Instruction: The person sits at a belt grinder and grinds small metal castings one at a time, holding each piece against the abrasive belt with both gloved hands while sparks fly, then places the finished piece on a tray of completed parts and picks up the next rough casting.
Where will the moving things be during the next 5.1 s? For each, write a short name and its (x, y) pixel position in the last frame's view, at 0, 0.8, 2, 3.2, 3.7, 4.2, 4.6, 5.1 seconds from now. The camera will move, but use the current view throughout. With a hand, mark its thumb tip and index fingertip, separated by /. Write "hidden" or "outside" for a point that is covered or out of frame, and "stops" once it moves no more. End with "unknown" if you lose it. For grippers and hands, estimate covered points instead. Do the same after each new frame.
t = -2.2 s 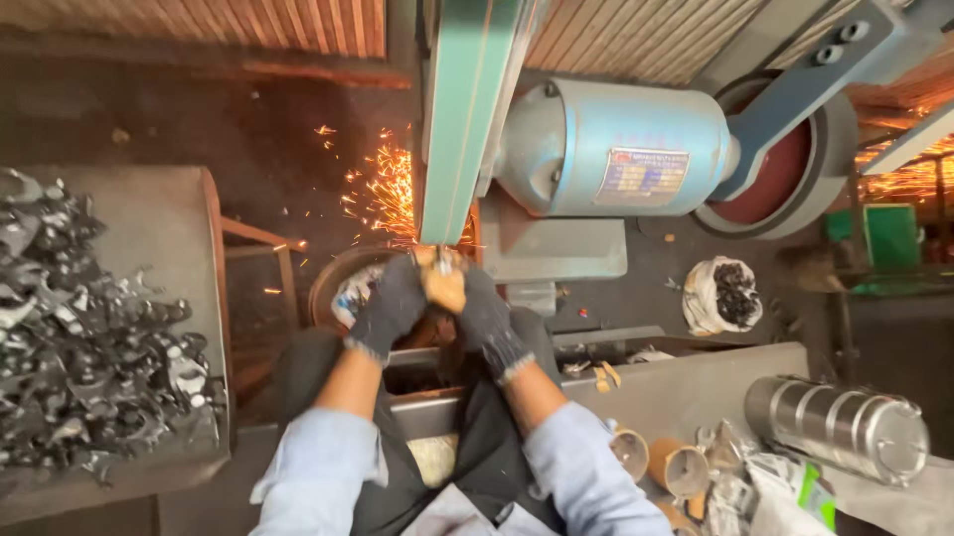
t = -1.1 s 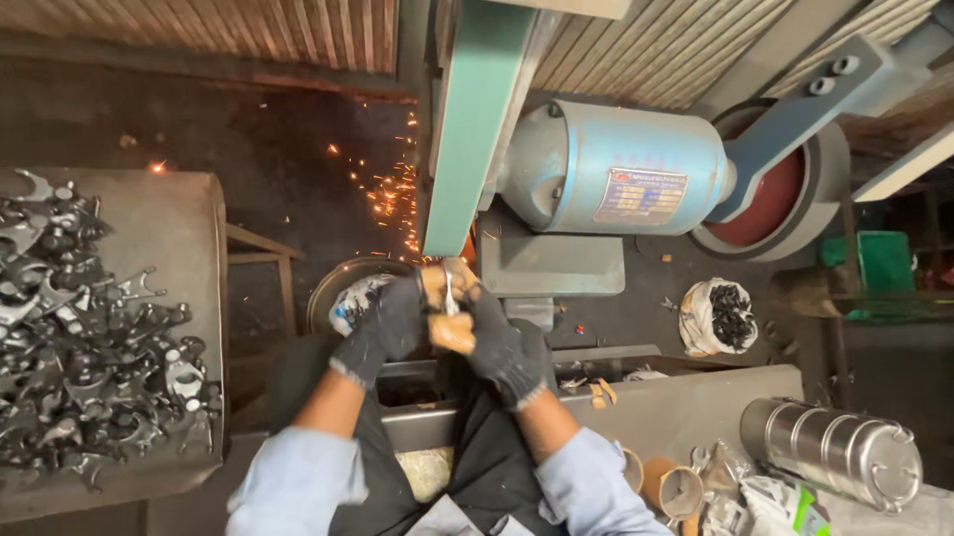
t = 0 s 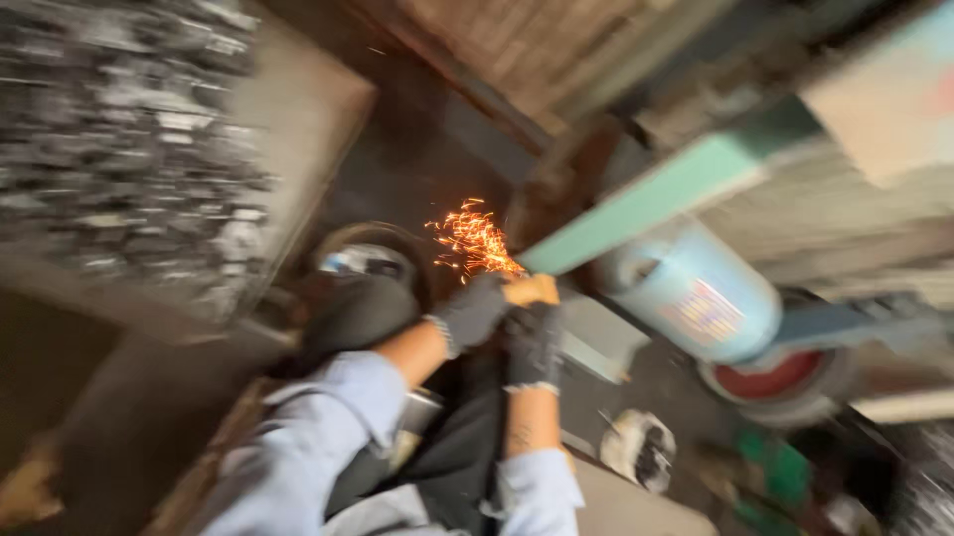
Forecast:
small metal fork casting: hidden (433, 274) (517, 271) (503, 264) (491, 257) (507, 291) (512, 288) (506, 315)
left hand: (539, 289)/(544, 302) (424, 267)/(424, 246) (508, 277)/(509, 269) (491, 277)/(479, 264) (473, 269)/(477, 256) (491, 311)/(498, 285) (512, 301)/(523, 302) (498, 333)/(517, 301)
right hand: (550, 278)/(523, 278) (433, 301)/(435, 286) (527, 275)/(522, 272) (522, 271)/(492, 254) (502, 264)/(490, 256) (506, 302)/(510, 282) (491, 310)/(500, 282) (476, 318)/(500, 298)

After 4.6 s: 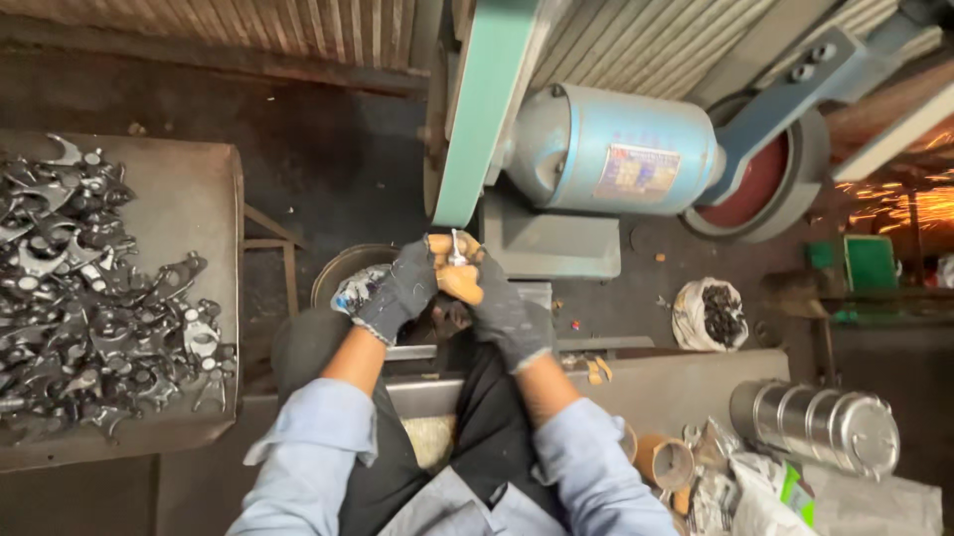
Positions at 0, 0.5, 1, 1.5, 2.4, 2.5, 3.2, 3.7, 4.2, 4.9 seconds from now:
small metal fork casting: (455, 252) (463, 277) (459, 261) (456, 275) (477, 231) (463, 236) hidden hidden hidden hidden
small metal fork casting: hidden hidden hidden hidden hidden hidden (342, 257) (449, 287) (441, 237) (476, 249)
left hand: (460, 263)/(473, 258) (461, 297)/(461, 261) (464, 275)/(476, 270) (456, 294)/(463, 272) (474, 250)/(479, 262) (480, 233)/(492, 243) (339, 266)/(334, 251) (440, 297)/(444, 299) (438, 246)/(442, 236) (472, 278)/(460, 255)
right hand: (445, 281)/(445, 252) (440, 294)/(455, 265) (458, 303)/(449, 268) (456, 277)/(443, 267) (497, 225)/(482, 230) (495, 223)/(476, 237) (394, 327)/(407, 282) (458, 287)/(438, 289) (444, 243)/(433, 249) (478, 256)/(486, 231)

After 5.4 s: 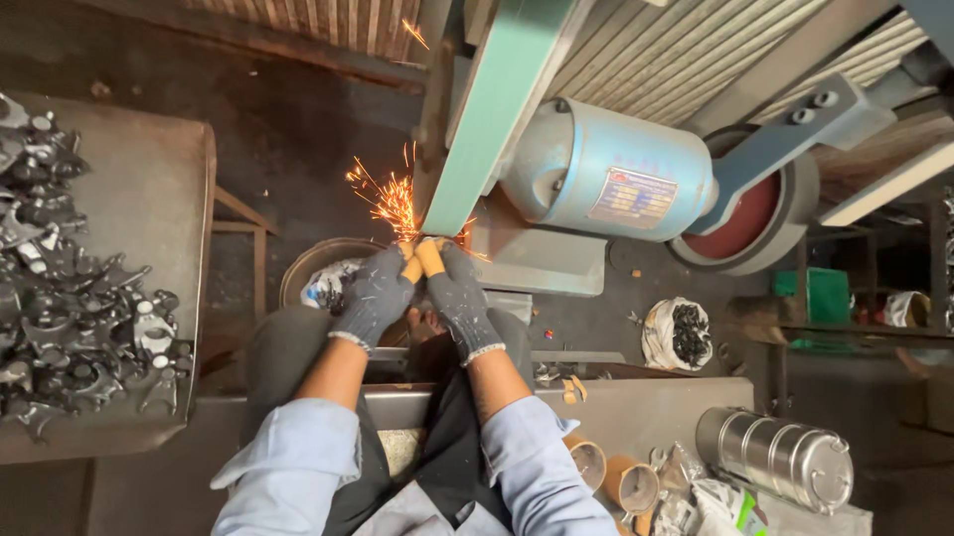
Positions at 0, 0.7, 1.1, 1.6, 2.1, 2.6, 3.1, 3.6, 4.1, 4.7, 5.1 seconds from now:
small metal fork casting: (428, 241) (432, 258) (435, 242) (439, 280) (429, 248) (435, 313) (426, 246) (439, 266) (463, 253) hidden hidden
left hand: (408, 273)/(408, 257) (426, 261)/(425, 245) (418, 256)/(415, 245) (430, 313)/(435, 259) (437, 262)/(447, 257) (459, 339)/(447, 285) (434, 256)/(438, 254) (432, 300)/(430, 267) (456, 277)/(456, 290) (158, 266)/(154, 267) (344, 302)/(320, 260)
right hand: (428, 243)/(426, 245) (447, 256)/(441, 244) (439, 247)/(430, 250) (438, 299)/(455, 268) (411, 269)/(411, 258) (429, 330)/(435, 288) (408, 255)/(408, 246) (430, 277)/(423, 263) (472, 240)/(456, 240) (448, 294)/(437, 280) (376, 299)/(366, 283)

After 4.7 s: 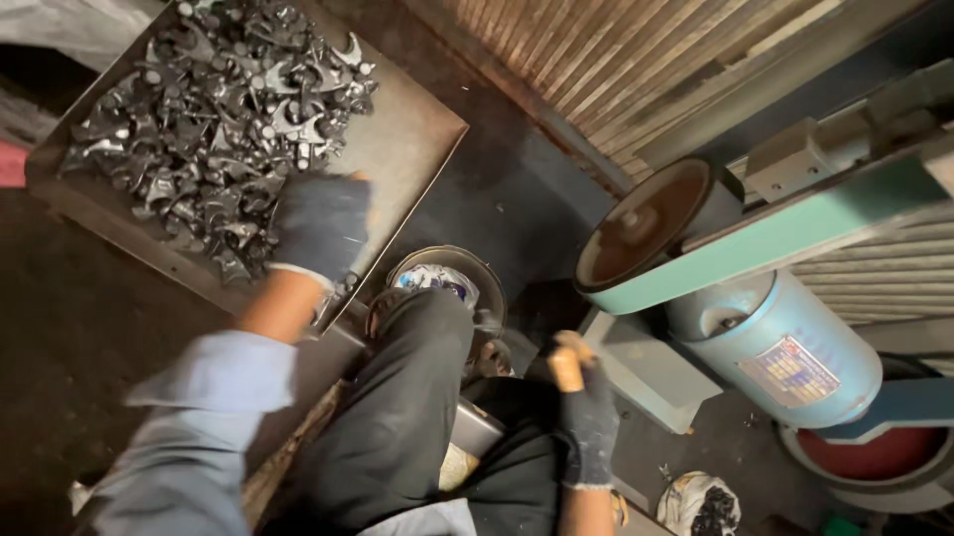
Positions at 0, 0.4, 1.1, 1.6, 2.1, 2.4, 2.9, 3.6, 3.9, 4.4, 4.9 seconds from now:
small metal fork casting: hidden (505, 313) (555, 298) (568, 305) (567, 345) (566, 301) (564, 307) (558, 295) (582, 319) (579, 332) (571, 349)
left hand: (372, 209)/(369, 208) (498, 318)/(500, 274) (557, 308)/(547, 300) (559, 318)/(562, 311) (548, 352)/(551, 324) (539, 315)/(542, 303) (540, 317)/(533, 306) (544, 301)/(549, 288) (568, 330)/(564, 320) (579, 352)/(586, 348) (558, 371)/(573, 341)
right hand: (568, 357)/(563, 339) (519, 329)/(510, 309) (569, 298)/(547, 289) (580, 320)/(573, 313) (576, 345)/(596, 324) (563, 305)/(559, 300) (585, 307)/(557, 289) (563, 306)/(552, 302) (593, 337)/(584, 325) (560, 356)/(563, 325) (547, 362)/(581, 321)

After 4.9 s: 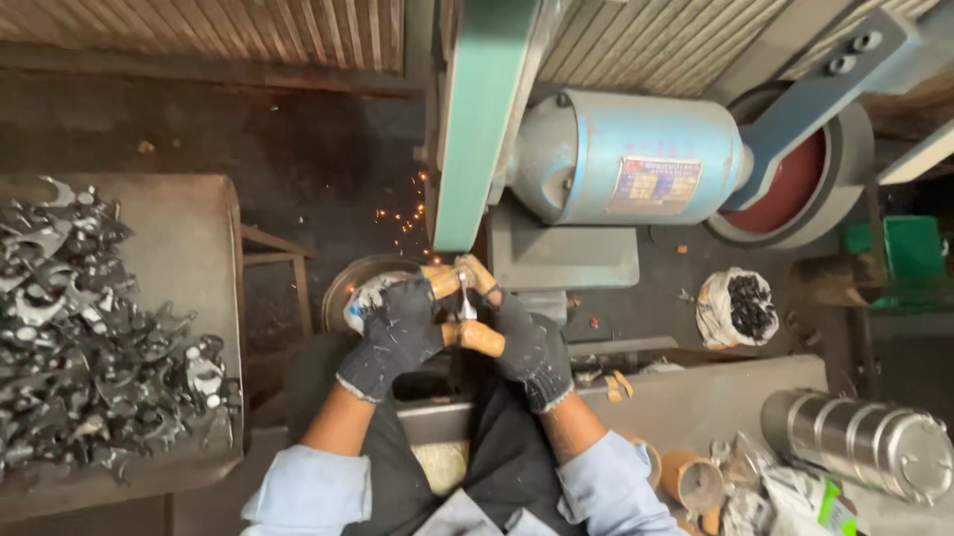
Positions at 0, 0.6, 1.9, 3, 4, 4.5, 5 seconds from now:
small metal fork casting: (465, 296) (459, 263) (488, 253) hidden hidden hidden hidden
small metal fork casting: hidden hidden hidden (271, 282) (471, 255) (491, 267) (450, 249)
left hand: (468, 322)/(465, 286) (468, 294)/(477, 282) (480, 279)/(487, 292) (285, 306)/(259, 274) (461, 270)/(456, 268) (486, 295)/(473, 268) (440, 278)/(439, 258)
right hand: (449, 324)/(457, 265) (449, 300)/(450, 277) (502, 254)/(477, 256) (401, 373)/(399, 345) (479, 260)/(470, 255) (498, 272)/(505, 242) (450, 259)/(454, 255)

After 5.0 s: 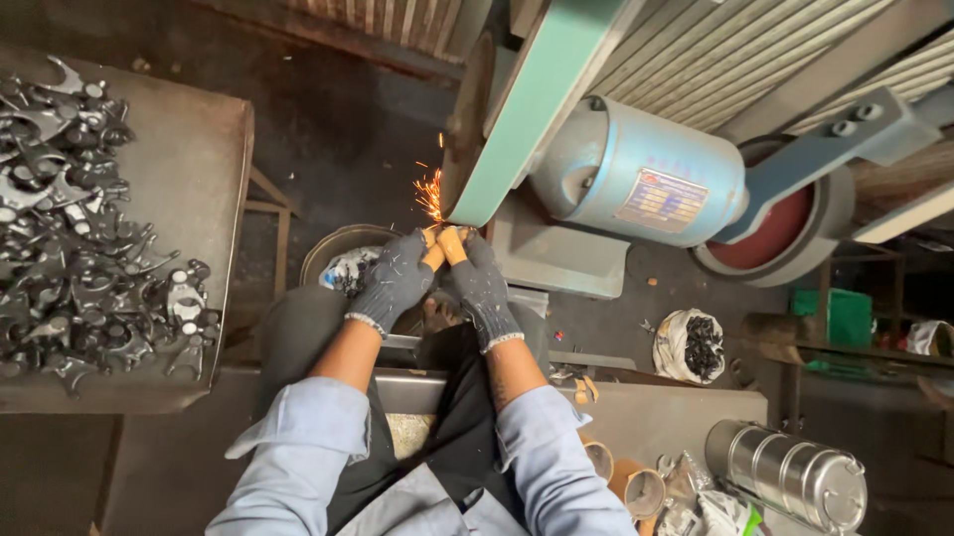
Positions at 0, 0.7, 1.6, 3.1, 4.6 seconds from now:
small metal fork casting: (449, 228) (457, 242) (473, 252) (460, 245) (475, 230)
left hand: (434, 253)/(436, 235) (459, 258)/(453, 244) (465, 269)/(465, 246) (463, 263)/(476, 262) (490, 235)/(500, 238)
right hand: (448, 237)/(451, 235) (473, 248)/(451, 241) (472, 266)/(475, 245) (445, 284)/(449, 251) (513, 223)/(489, 226)

